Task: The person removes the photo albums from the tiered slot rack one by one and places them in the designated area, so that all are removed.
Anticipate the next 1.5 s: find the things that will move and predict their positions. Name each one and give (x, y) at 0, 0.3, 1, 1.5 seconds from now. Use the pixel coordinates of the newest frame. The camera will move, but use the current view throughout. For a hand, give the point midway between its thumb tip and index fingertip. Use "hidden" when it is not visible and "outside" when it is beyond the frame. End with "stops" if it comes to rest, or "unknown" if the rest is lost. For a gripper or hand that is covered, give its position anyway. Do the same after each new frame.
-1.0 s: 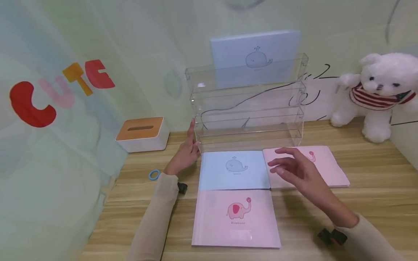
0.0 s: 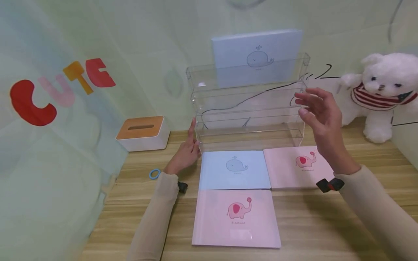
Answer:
right hand: (293, 101) (295, 80) (292, 53) (286, 42)

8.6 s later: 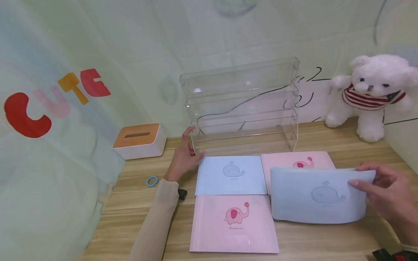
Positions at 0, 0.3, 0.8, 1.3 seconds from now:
light blue whale photo album: (320, 195) (321, 201) (327, 219) (325, 221)
right hand: (341, 174) (337, 178) (328, 189) (325, 192)

